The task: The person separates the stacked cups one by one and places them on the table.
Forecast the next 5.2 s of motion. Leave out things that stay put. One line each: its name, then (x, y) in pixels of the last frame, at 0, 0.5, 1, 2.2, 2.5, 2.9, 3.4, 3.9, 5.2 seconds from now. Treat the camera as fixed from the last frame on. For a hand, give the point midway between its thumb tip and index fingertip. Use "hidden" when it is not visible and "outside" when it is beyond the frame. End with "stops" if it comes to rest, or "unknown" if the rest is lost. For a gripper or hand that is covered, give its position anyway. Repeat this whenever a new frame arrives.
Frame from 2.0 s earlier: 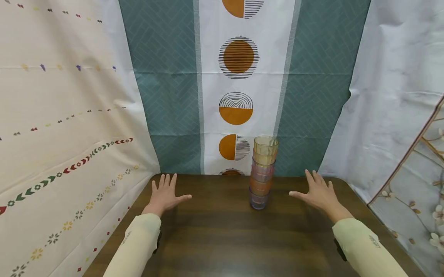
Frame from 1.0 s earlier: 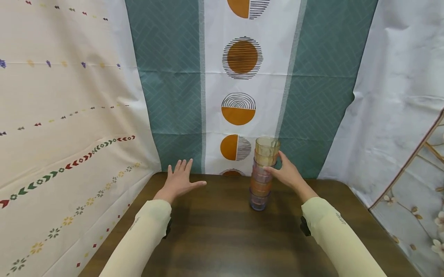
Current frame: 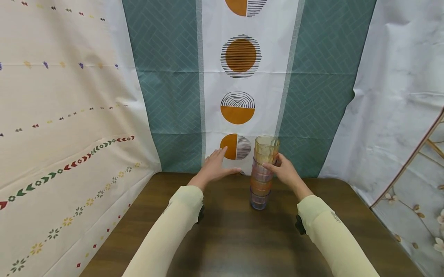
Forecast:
yellow translucent cup: (266, 150) (266, 150) (266, 150) (251, 120) (233, 125) (220, 140) (217, 158) (217, 175) (216, 194)
left hand: (231, 157) (247, 144) (256, 142) (243, 112) (226, 116) (214, 132) (212, 152) (212, 169) (212, 189)

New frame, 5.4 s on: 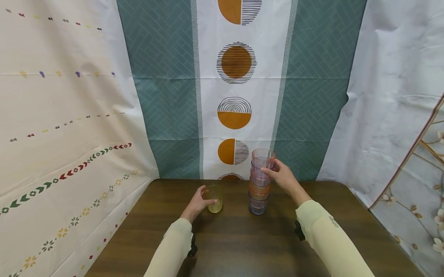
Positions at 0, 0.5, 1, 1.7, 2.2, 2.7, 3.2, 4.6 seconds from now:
pink translucent cup: (262, 162) (262, 162) (262, 162) (262, 162) (262, 162) (262, 162) (262, 162) (260, 148)
left hand: (209, 193) (204, 181) (212, 166) (228, 155) (244, 154) (253, 154) (258, 156) (252, 138)

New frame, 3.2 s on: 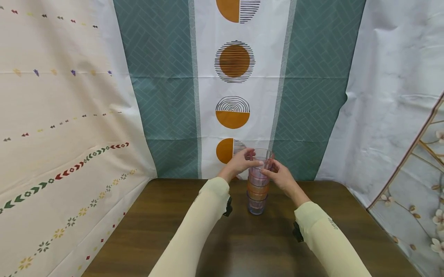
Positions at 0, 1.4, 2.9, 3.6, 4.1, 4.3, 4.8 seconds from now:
pink translucent cup: (260, 162) (258, 147) (198, 154) (187, 176) (186, 190) (187, 193) (187, 198)
left hand: (256, 156) (250, 138) (191, 147) (179, 170) (179, 185) (180, 188) (182, 193)

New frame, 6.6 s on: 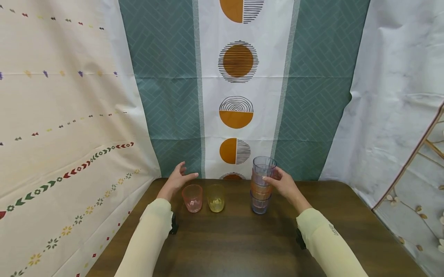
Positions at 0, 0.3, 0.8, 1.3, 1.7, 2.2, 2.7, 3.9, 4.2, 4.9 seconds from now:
left hand: (188, 168) (194, 163) (205, 159) (220, 156) (229, 156) (240, 157) (249, 160) (260, 165) (260, 165) (258, 158)

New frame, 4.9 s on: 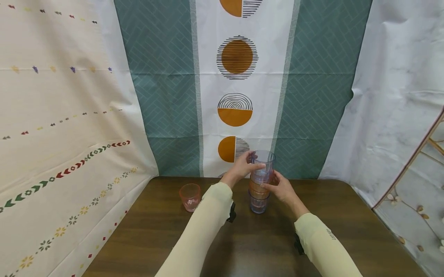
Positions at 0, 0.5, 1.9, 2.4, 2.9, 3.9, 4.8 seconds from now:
blue translucent cup: (262, 165) (250, 150) (214, 172) (208, 185) (207, 199) (210, 215) (210, 216)
left hand: (258, 157) (244, 143) (208, 165) (202, 179) (202, 192) (205, 210) (205, 211)

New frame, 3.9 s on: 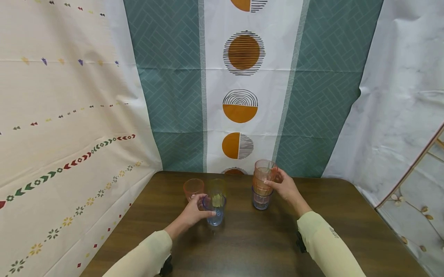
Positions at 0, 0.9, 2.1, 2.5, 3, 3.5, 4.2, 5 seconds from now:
left hand: (209, 205) (209, 206) (209, 186) (221, 174) (234, 167) (250, 163) (258, 165) (263, 167)

